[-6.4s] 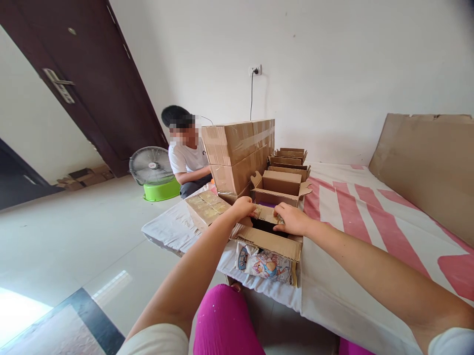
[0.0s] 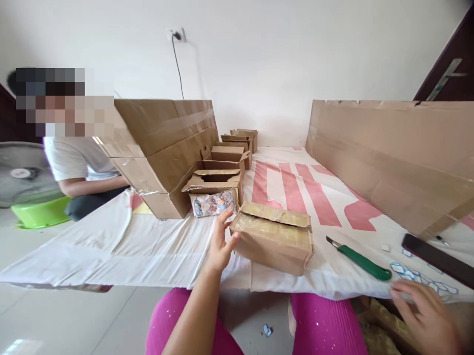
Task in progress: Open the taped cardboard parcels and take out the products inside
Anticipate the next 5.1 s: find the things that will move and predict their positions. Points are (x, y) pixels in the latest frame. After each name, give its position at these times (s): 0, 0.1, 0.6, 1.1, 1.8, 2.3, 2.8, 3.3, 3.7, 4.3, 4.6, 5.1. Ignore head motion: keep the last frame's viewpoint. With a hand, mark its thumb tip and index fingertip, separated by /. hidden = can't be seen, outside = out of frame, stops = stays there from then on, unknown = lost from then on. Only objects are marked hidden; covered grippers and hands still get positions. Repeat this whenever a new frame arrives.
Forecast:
small taped cardboard parcel: (272, 238) (273, 239) (279, 241) (277, 244) (281, 242) (281, 241) (284, 239) (286, 239) (284, 242) (283, 244) (281, 243) (287, 241)
green utility knife: (361, 260) (357, 260) (344, 207) (347, 214) (352, 225) (347, 274) stops
left hand: (238, 230)/(232, 212) (244, 237)/(237, 216) (258, 260)/(247, 229) (259, 258)/(240, 224) (257, 253)/(247, 225) (256, 251)/(247, 225) (261, 254)/(252, 228) (260, 254)/(253, 229) (254, 251)/(253, 232) (246, 250)/(260, 246) (244, 250)/(260, 245) (241, 248)/(250, 237)
right hand: (382, 286)/(380, 278) (367, 274)/(365, 262) (348, 213)/(343, 203) (268, 219)/(256, 213) (360, 227)/(348, 218) (338, 233)/(332, 228) (315, 237)/(308, 221) (309, 242)/(308, 223) (312, 247)/(323, 250) (307, 238)/(300, 235) (297, 239)/(288, 232) (294, 228)/(289, 204)

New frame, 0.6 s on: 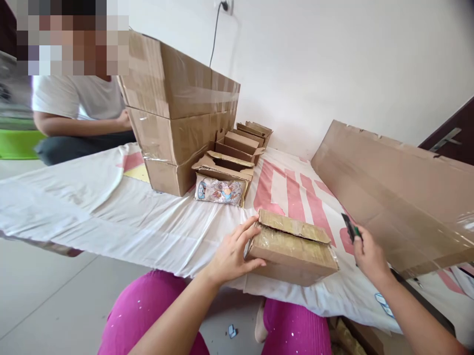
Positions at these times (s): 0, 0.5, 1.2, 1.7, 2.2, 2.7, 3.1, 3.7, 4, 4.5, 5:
green utility knife: (352, 231) (355, 238) (362, 251) (354, 298) stops
left hand: (264, 264)/(261, 229) (266, 262)/(256, 221) (264, 256)/(261, 224) (265, 254)/(262, 225) (268, 258)/(266, 229) (268, 257)/(266, 230) (261, 252)/(269, 234) (258, 250)/(275, 250) (255, 250)/(275, 249) (253, 247)/(267, 239) (265, 256)/(261, 223)
right hand: (355, 237)/(349, 226) (286, 224)/(273, 215) (365, 254)/(352, 242) (344, 254)/(336, 248) (326, 254)/(320, 236) (317, 257)/(318, 237) (324, 264)/(338, 270) (322, 254)/(313, 249) (311, 252)/(301, 242) (301, 238)/(300, 213) (302, 237)/(299, 218)

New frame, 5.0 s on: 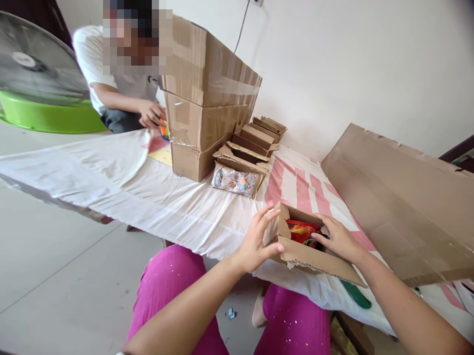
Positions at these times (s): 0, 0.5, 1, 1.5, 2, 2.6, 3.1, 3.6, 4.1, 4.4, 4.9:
small taped cardboard parcel: (307, 245) (305, 236) (305, 237) (313, 245) (309, 238) (310, 235) (309, 242) (309, 238) (303, 246) (305, 252) (293, 244)
red snack packet: (302, 233) (302, 233) (302, 233) (302, 233) (302, 233) (307, 234) (326, 231) (366, 247) (366, 265) stops
left hand: (282, 242)/(278, 212) (282, 245)/(274, 227) (274, 241)/(269, 226) (281, 255)/(282, 237) (284, 247)/(283, 228) (286, 255)/(284, 236) (278, 259)/(280, 218) (283, 247)/(272, 205) (282, 232)/(270, 211) (280, 237)/(270, 210) (274, 233)/(271, 230)
right hand: (312, 232)/(311, 214) (338, 227)/(335, 213) (340, 236)/(334, 226) (342, 258)/(342, 268) (356, 256)/(334, 245) (311, 243)/(300, 218) (338, 229)/(330, 222) (369, 249)/(367, 245) (368, 250)/(368, 236) (343, 239)/(340, 232) (320, 230)/(317, 222)

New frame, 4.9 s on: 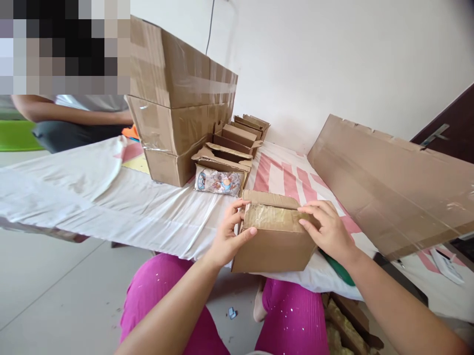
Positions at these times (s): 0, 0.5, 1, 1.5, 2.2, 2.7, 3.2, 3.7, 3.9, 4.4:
small taped cardboard parcel: (275, 237) (278, 238) (280, 239) (270, 229) (282, 233) stops
green utility knife: (337, 269) hidden hidden hidden (331, 261) (329, 260) (343, 257) (323, 254) (319, 246) (324, 252)
left hand: (255, 228)/(253, 226) (259, 233)/(260, 227) (260, 240)/(259, 236) (239, 216)/(240, 229) (253, 223)/(256, 234) (250, 223)/(253, 234) (250, 223)/(254, 233) (266, 235)/(255, 241) (266, 236)/(258, 245) (263, 235)/(264, 242)
right hand: (301, 220)/(298, 212) (271, 222)/(265, 215) (260, 216)/(258, 220) (300, 233)/(296, 228) (330, 267)/(328, 260) (332, 266)/(332, 257) (344, 263)/(343, 249) (332, 269)/(322, 246) (329, 262)/(320, 241) (337, 260)/(323, 243)

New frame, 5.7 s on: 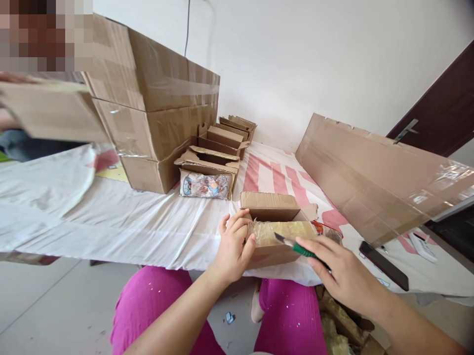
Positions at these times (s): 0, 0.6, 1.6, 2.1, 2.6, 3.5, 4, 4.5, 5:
green utility knife: (298, 248) (284, 253) (287, 255) (298, 241) (272, 217) (274, 221) (329, 208) (323, 274) (331, 266)
right hand: (312, 255)/(296, 238) (298, 264)/(282, 244) (289, 262)/(279, 244) (284, 245)/(289, 229) (271, 224)/(268, 217) (272, 225)/(272, 219) (321, 210)/(324, 207) (333, 281)/(324, 274) (326, 269)/(327, 262)

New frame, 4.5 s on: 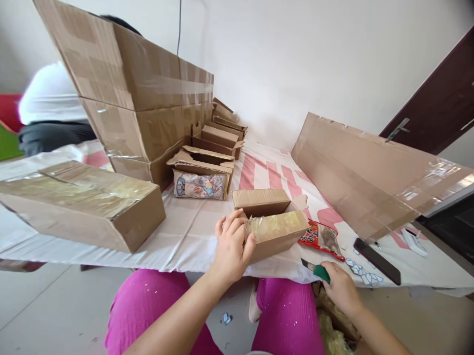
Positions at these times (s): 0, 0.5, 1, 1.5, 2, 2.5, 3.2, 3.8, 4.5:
small taped cardboard parcel: (270, 225) (273, 227) (268, 237) (209, 201) (208, 192) (218, 189) (221, 171) (224, 161) (230, 167)
green utility knife: (319, 271) (327, 263) (332, 264) stops
left hand: (250, 233)/(254, 235) (249, 233)/(253, 234) (228, 225)/(235, 221) (199, 212)/(158, 200) (221, 217)/(195, 200) (219, 213)/(196, 192) (219, 192)/(200, 172) (219, 183)/(204, 163) (292, 223)/(283, 226)
right hand: (328, 278)/(320, 272) (322, 266)/(322, 260) (287, 268)/(286, 245) (228, 224)/(231, 211) (229, 221)/(231, 210) (231, 220)/(232, 211) (230, 221)/(231, 214) (227, 222)/(228, 215) (325, 235)/(322, 235)

